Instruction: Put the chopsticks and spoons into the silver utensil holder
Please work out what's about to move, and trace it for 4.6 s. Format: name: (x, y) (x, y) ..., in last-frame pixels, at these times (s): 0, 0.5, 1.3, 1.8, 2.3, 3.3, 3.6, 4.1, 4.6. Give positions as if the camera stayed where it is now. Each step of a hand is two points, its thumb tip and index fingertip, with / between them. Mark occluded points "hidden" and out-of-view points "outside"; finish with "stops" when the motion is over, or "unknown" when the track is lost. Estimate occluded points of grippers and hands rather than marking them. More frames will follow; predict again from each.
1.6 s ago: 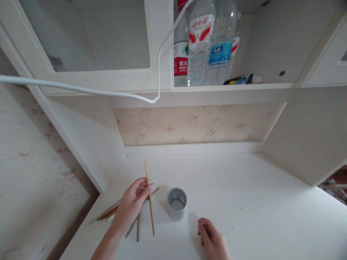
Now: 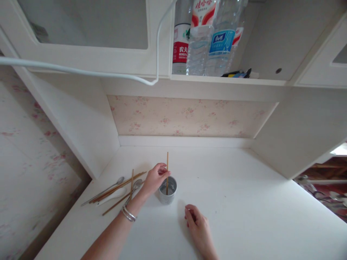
wooden chopstick: (132, 190) (132, 190) (123, 196) (117, 197) (173, 162) (166, 173) (168, 174) (170, 173) (171, 173)
wooden chopstick: (122, 200) (122, 200) (122, 200) (122, 200) (122, 200) (122, 200) (122, 200) (122, 200) (129, 193)
left hand: (170, 172)/(167, 166) (153, 212)/(153, 215) (153, 228)/(155, 233) (153, 231)/(153, 238) (156, 227)/(157, 232) (157, 226)/(157, 233) (157, 227)/(157, 234) (158, 228)/(158, 234) (130, 197)/(131, 199)
right hand: (186, 209)/(184, 210) (183, 213)/(182, 213) (129, 194)/(131, 189) (126, 198)/(126, 185) (175, 160)/(175, 160) (169, 174)/(166, 177) (169, 175)/(166, 177) (170, 178)/(170, 176) (185, 186)/(183, 185)

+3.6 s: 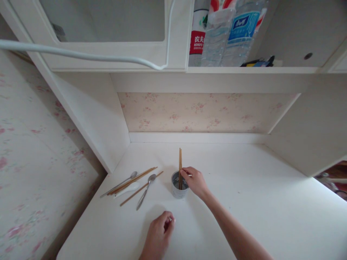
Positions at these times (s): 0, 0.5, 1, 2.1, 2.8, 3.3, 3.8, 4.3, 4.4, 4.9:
wooden chopstick: (142, 188) (142, 188) (145, 186) (139, 181) (177, 150) (181, 165) stops
left hand: (173, 220)/(174, 226) (174, 221)/(175, 226) (145, 191)/(146, 192) (143, 181)/(145, 183) (179, 154)/(177, 152) (182, 166)/(182, 166) (182, 167)/(182, 168) (182, 168)/(182, 168) (182, 168)/(182, 168) (178, 170)/(177, 166)
right hand: (182, 171)/(180, 172) (184, 173)/(183, 172) (199, 181)/(196, 180) (200, 195)/(196, 195) stops

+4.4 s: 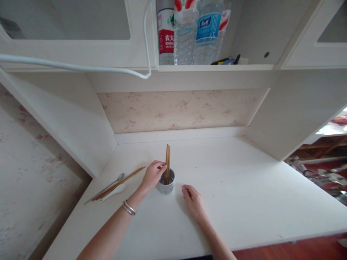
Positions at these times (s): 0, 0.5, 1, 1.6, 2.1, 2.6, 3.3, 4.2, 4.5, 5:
wooden chopstick: (117, 183) (117, 183) (117, 183) (114, 184) (116, 184) (114, 175) (175, 157) (169, 164) stops
left hand: (166, 165)/(167, 165) (162, 167)/(162, 164) (155, 212)/(156, 216) (150, 215)/(152, 220) (150, 215)/(152, 220) (151, 215)/(153, 220) (157, 215)/(158, 221) (157, 215)/(158, 221) (157, 216)/(158, 221) (130, 186)/(131, 189)
right hand: (184, 188)/(181, 189) (185, 188)/(182, 189) (150, 195)/(148, 197) (127, 180)/(127, 177) (130, 177)/(131, 178) (129, 161)/(126, 161) (177, 147)/(177, 144) (169, 158)/(170, 156) (173, 159)/(173, 159) (166, 195)/(177, 176)

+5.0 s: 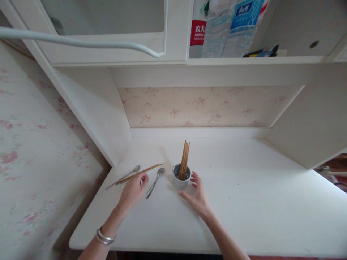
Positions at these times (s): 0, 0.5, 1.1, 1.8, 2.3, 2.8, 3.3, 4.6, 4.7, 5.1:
wooden chopstick: (139, 173) (139, 172) (140, 170) (161, 142) (177, 150) (179, 159) stops
left hand: (148, 178)/(148, 180) (145, 172)/(145, 173) (145, 170)/(146, 171) (163, 140)/(162, 138) (180, 150)/(180, 148) (181, 157)/(183, 157) (181, 159)/(180, 156) (169, 204)/(170, 206) stops
right hand: (182, 191)/(193, 173) (181, 187)/(188, 171) (182, 189)/(188, 173) (182, 189)/(188, 173) (182, 189)/(188, 173) (182, 189)/(188, 173) (182, 189)/(188, 173) (156, 180)/(155, 178) (146, 175)/(145, 173) (147, 172)/(146, 173)

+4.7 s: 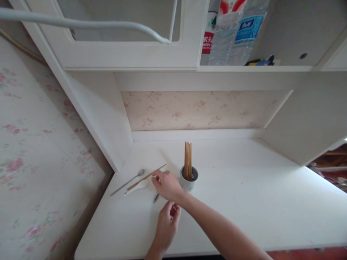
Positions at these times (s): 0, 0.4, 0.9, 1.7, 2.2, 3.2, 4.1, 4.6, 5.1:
wooden chopstick: (147, 177) (147, 177) (142, 181) (198, 151) (193, 160) stops
metal spoon: (157, 196) (157, 196) (157, 196) (157, 196) (157, 196) (157, 196) (163, 180) (181, 159) (186, 168)
left hand: (179, 206)/(180, 209) (179, 206)/(180, 208) (180, 206)/(181, 208) (183, 207)/(183, 208) (182, 207)/(183, 208) (182, 208)/(183, 209) (165, 177)/(165, 180) (182, 155)/(179, 157) (186, 168)/(183, 168)
right hand: (155, 178)/(154, 176) (153, 175)/(152, 176) (151, 167)/(147, 167) (200, 145)/(196, 147) (194, 156)/(190, 157) (193, 161)/(191, 159) (213, 187)/(208, 188) stops

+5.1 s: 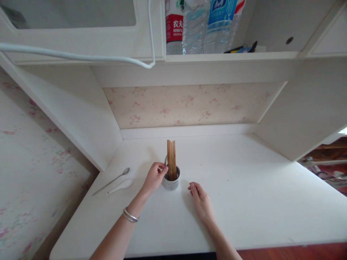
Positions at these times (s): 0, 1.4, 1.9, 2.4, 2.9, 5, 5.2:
long thin metal spoon: (113, 181) (112, 181) (111, 171) (149, 160) (185, 155) (179, 167) (179, 167)
right hand: (193, 186)/(189, 187) (119, 180)/(119, 178) (115, 171)/(113, 172) (147, 151)/(144, 144) (187, 147)/(193, 141) (170, 189)/(179, 172) (171, 191)/(177, 174)

